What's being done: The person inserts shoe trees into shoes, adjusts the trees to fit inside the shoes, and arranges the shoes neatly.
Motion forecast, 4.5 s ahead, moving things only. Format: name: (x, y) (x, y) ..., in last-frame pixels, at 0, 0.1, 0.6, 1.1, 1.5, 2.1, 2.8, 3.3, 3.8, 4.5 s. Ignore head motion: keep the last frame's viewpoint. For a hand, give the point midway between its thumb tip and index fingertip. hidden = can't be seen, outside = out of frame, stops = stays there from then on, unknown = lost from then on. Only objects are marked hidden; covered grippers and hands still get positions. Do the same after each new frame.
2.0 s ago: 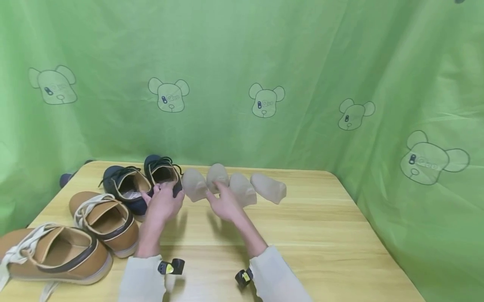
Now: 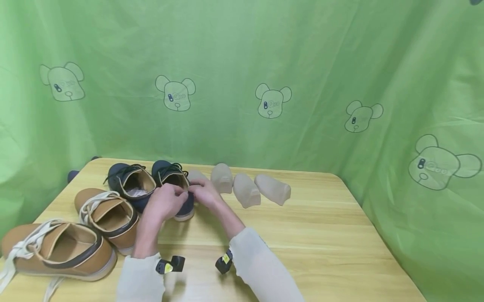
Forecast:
navy blue lace-up shoe: (173, 185) (173, 185) (174, 185) (178, 191) stops
left hand: (199, 196) (200, 196) (200, 194) (200, 196) (185, 178) (180, 178) (181, 187) (179, 188) (179, 192) (175, 186)

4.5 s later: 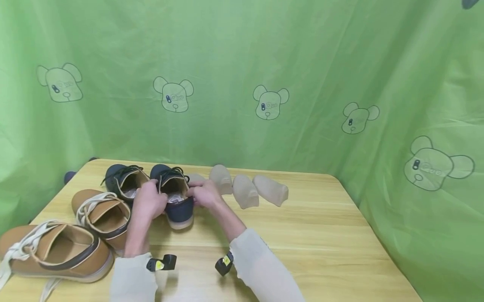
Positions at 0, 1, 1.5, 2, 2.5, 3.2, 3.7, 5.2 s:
navy blue lace-up shoe: (175, 194) (200, 189) (213, 192) (225, 200) (231, 208) (237, 211) (238, 224) (229, 227)
left hand: (173, 186) (197, 179) (212, 182) (225, 190) (232, 198) (236, 199) (239, 210) (231, 221)
right hand: (199, 188) (225, 186) (239, 190) (251, 200) (259, 208) (266, 210) (266, 220) (256, 223)

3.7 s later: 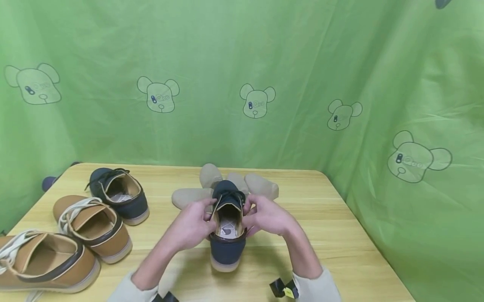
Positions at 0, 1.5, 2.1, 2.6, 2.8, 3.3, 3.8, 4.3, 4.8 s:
left hand: (229, 210) (221, 221) (222, 219) (226, 207) (225, 206) (225, 209) (225, 213) (228, 221) (228, 221)
right hand: (255, 218) (246, 222) stops

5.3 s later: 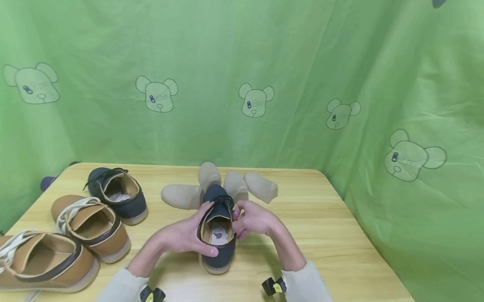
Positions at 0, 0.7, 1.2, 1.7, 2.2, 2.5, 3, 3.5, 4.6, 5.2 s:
right hand: (246, 223) (246, 223) (248, 222) (253, 191) (270, 173) (276, 173) (283, 179) (282, 187) (283, 183) (280, 180)

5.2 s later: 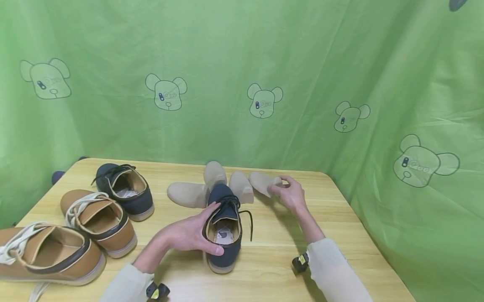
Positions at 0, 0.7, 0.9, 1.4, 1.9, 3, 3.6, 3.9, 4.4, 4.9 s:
beige shoe tree: (265, 184) (259, 182) (256, 183) (248, 186) (240, 194) (238, 206) (240, 207) (241, 211) (243, 216) (240, 222)
right hand: (286, 181) (281, 178) (277, 180) (270, 182) (264, 189) (262, 199) (266, 199) (268, 201) (268, 203) (264, 208)

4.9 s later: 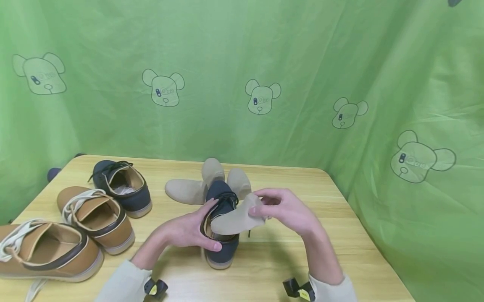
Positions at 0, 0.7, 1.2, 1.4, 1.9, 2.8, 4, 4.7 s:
beige shoe tree: (238, 218) (230, 223) (228, 222) (228, 222) (228, 221) (224, 223) stops
right hand: (262, 204) (250, 210) (242, 206) (244, 207) (248, 206) (243, 212) (238, 216) (240, 214)

